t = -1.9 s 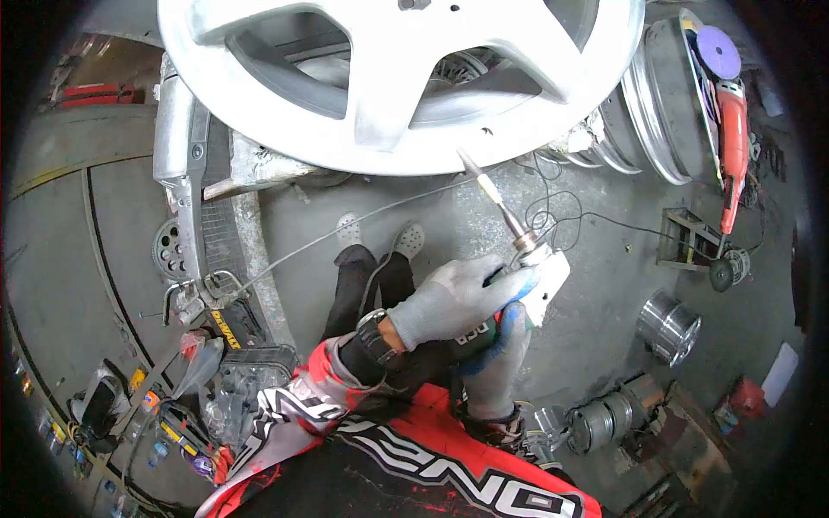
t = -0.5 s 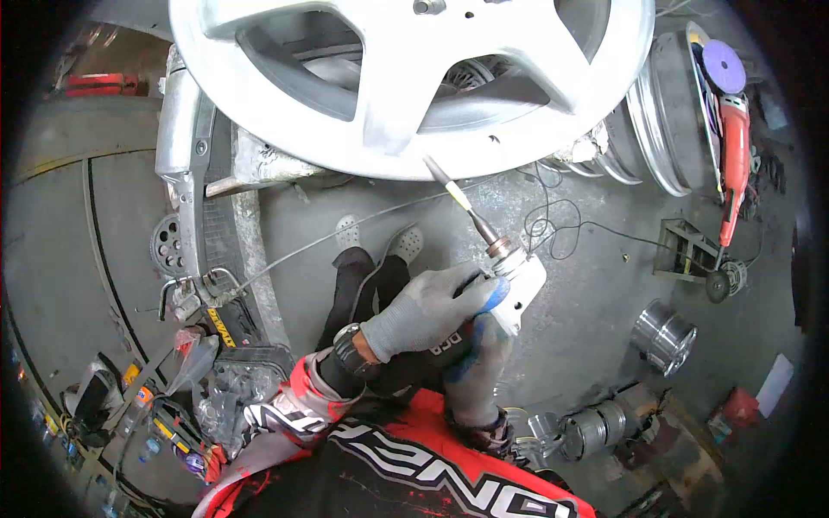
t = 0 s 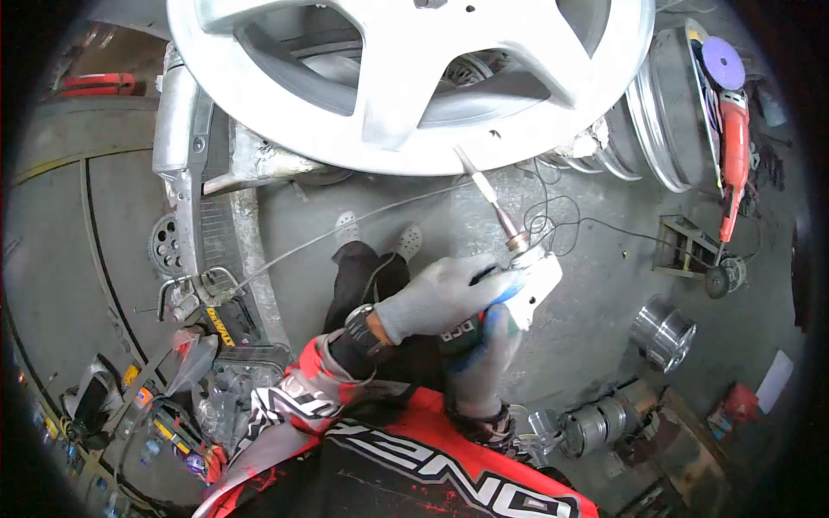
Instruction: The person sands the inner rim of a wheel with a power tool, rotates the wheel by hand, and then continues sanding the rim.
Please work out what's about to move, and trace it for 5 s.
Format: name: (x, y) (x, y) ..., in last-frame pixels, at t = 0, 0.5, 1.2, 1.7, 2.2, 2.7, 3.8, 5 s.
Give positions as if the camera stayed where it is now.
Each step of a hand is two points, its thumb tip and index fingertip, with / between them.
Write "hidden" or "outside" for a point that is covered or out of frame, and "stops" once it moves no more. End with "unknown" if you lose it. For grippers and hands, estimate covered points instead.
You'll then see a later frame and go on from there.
green DCA angle grinder with sanding bit: (505, 300) (504, 303) (498, 308) (501, 305) (456, 307) (461, 302) (432, 306) (433, 311)
left hand: (490, 297)/(503, 281) (489, 299)/(512, 279) (486, 301)/(530, 277) (492, 297)/(535, 276) (447, 302)/(459, 289) (457, 296)/(464, 281) (438, 300)/(433, 286) (437, 300)/(438, 291)
right hand: (488, 305)/(494, 276) (504, 305)/(486, 274) (503, 311)/(488, 279) (509, 307)/(494, 276) (454, 311)/(437, 292) (426, 309)/(457, 290) (438, 314)/(430, 282) (427, 316)/(432, 288)

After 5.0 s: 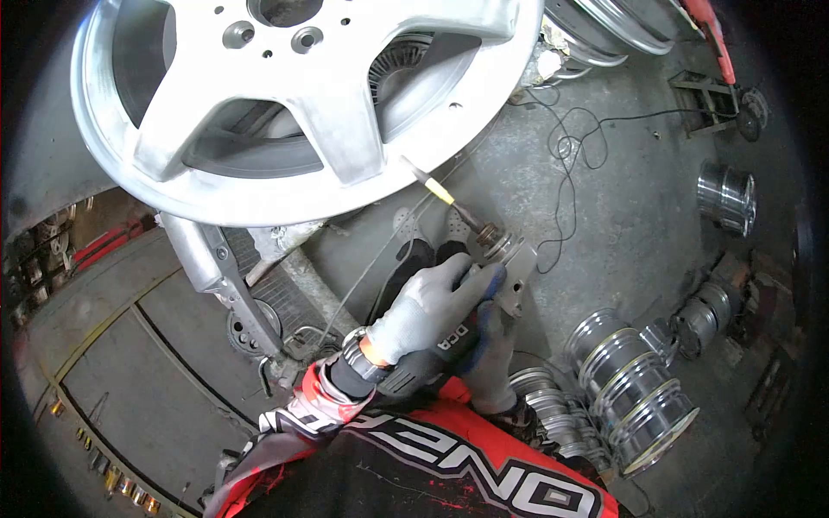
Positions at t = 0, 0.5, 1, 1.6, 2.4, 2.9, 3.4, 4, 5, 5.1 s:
green DCA angle grinder with sanding bit: (484, 294) (480, 286) (526, 260) (480, 298) (475, 304) (473, 308) (466, 315) (465, 303) (463, 284) (466, 306)
left hand: (481, 285)/(481, 274) (480, 279)/(477, 271) (524, 248)/(526, 239) (480, 285)/(480, 275) (468, 285)/(468, 284) (464, 284)/(467, 279) (456, 293)/(471, 282) (452, 282)/(465, 280) (449, 267)/(460, 265) (453, 285)/(463, 282)
right hand: (480, 302)/(477, 271) (469, 299)/(480, 265) (524, 270)/(520, 242) (480, 308)/(477, 277) (460, 323)/(475, 284) (446, 331)/(487, 287) (429, 333)/(497, 291) (430, 316)/(486, 279) (432, 301)/(480, 265) (433, 322)/(480, 287)

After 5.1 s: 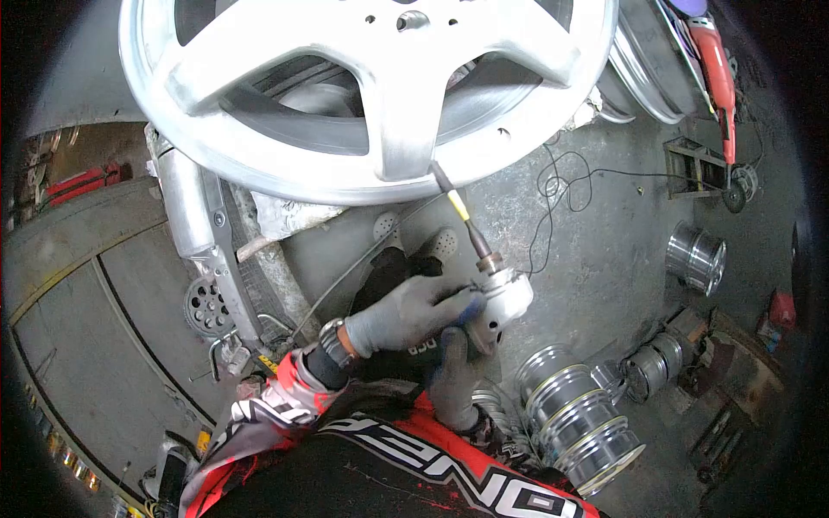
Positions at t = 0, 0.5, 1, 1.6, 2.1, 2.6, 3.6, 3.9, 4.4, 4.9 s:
green DCA angle grinder with sanding bit: (470, 319) (483, 294) (541, 256) (554, 246) (553, 243) (555, 237) (544, 249) (524, 264) (521, 264) (534, 250)
left hand: (472, 296)/(472, 295) (486, 276)/(486, 271) (527, 256)/(542, 229) (539, 248)/(552, 218) (536, 242)/(549, 213) (547, 236)/(562, 205) (528, 249)/(545, 219) (513, 263)/(522, 231) (509, 256)/(516, 233) (513, 251)/(532, 220)
right hand: (434, 329)/(478, 303) (455, 303)/(487, 274) (521, 260)/(550, 238) (535, 252)/(562, 231) (537, 248)/(562, 227) (542, 244)/(567, 222) (523, 256)/(552, 233) (506, 269)/(543, 246) (495, 270)/(534, 244) (511, 256)/(545, 233)

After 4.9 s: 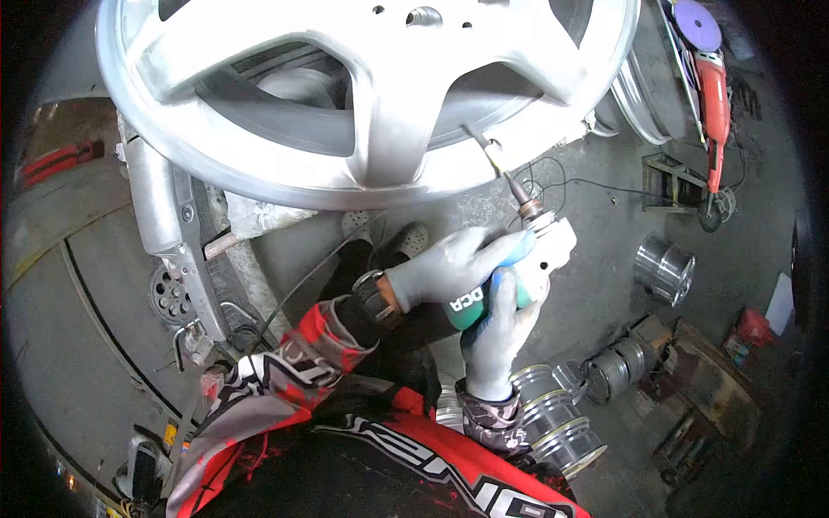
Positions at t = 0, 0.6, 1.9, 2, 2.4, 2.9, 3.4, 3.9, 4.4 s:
green DCA angle grinder with sanding bit: (514, 267) (514, 264) (474, 304) (480, 300) (486, 294) (484, 296) (511, 281) (482, 302) (494, 292)
left hand: (493, 266)/(515, 237) (490, 268)/(510, 234) (471, 295)/(483, 271) (464, 300)/(476, 275) (470, 294)/(486, 261) (472, 291)/(483, 267) (494, 280)/(514, 252) (479, 287)/(489, 270) (476, 295)/(490, 266)
right hand: (491, 272)/(526, 249) (489, 272)/(529, 248) (451, 317)/(489, 282) (446, 315)/(496, 276) (456, 311)/(508, 276) (454, 316)/(508, 277) (485, 295)/(533, 266) (452, 317)/(502, 279) (473, 310)/(515, 277)

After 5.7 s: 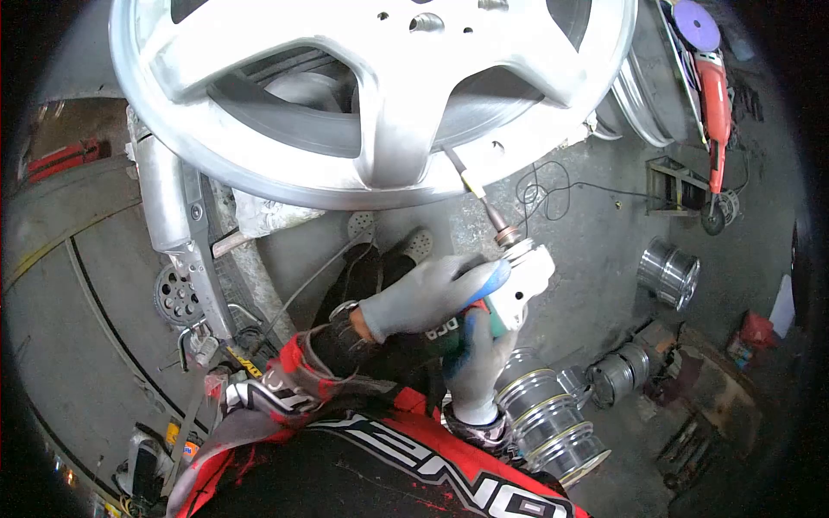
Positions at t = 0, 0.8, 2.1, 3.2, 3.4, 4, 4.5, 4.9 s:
green DCA angle grinder with sanding bit: (491, 297) (499, 287) (471, 317) (505, 292) (498, 295) (523, 276) (508, 287) (492, 294)
left hand: (492, 284)/(496, 276) (488, 287)/(499, 255) (472, 306)/(475, 299) (485, 292)/(512, 266) (483, 296)/(508, 267) (514, 277)/(530, 251) (492, 288)/(515, 260) (487, 288)/(492, 273)
right hand: (461, 311)/(498, 280) (470, 305)/(514, 270) (446, 333)/(475, 298) (482, 304)/(512, 273) (485, 305)/(507, 278) (505, 289)/(532, 262) (488, 299)/(518, 271) (466, 310)/(494, 276)

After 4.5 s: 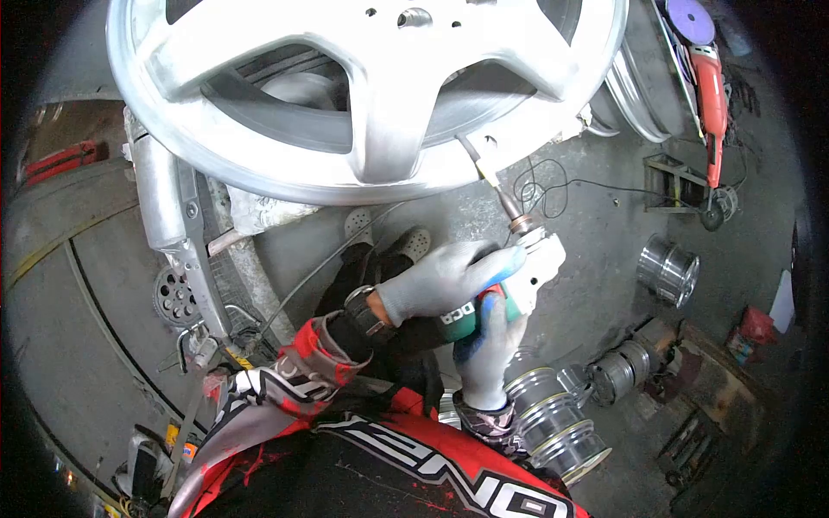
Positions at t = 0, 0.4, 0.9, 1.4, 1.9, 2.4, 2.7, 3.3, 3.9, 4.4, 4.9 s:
green DCA angle grinder with sanding bit: (504, 282) (487, 289) (497, 285) (466, 305) (507, 288) (502, 288) (506, 285) (518, 267) (520, 261) (530, 255) (487, 287)
left hand: (487, 283)/(510, 255) (482, 283)/(488, 268) (489, 285)/(504, 258) (470, 284)/(469, 286) (489, 290)/(515, 264) (485, 289)/(508, 263) (490, 285)/(512, 256) (506, 270)/(526, 240) (499, 266)/(523, 233) (511, 257)/(533, 226) (478, 286)/(489, 264)
right hand: (484, 294)/(514, 267) (461, 306)/(490, 272) (473, 299)/(512, 267) (443, 323)/(471, 289) (497, 297)/(497, 274) (499, 297)/(499, 273) (499, 292)/(501, 268) (498, 279)/(532, 253) (501, 273)/(538, 249) (513, 267)/(550, 244) (460, 303)/(495, 271)

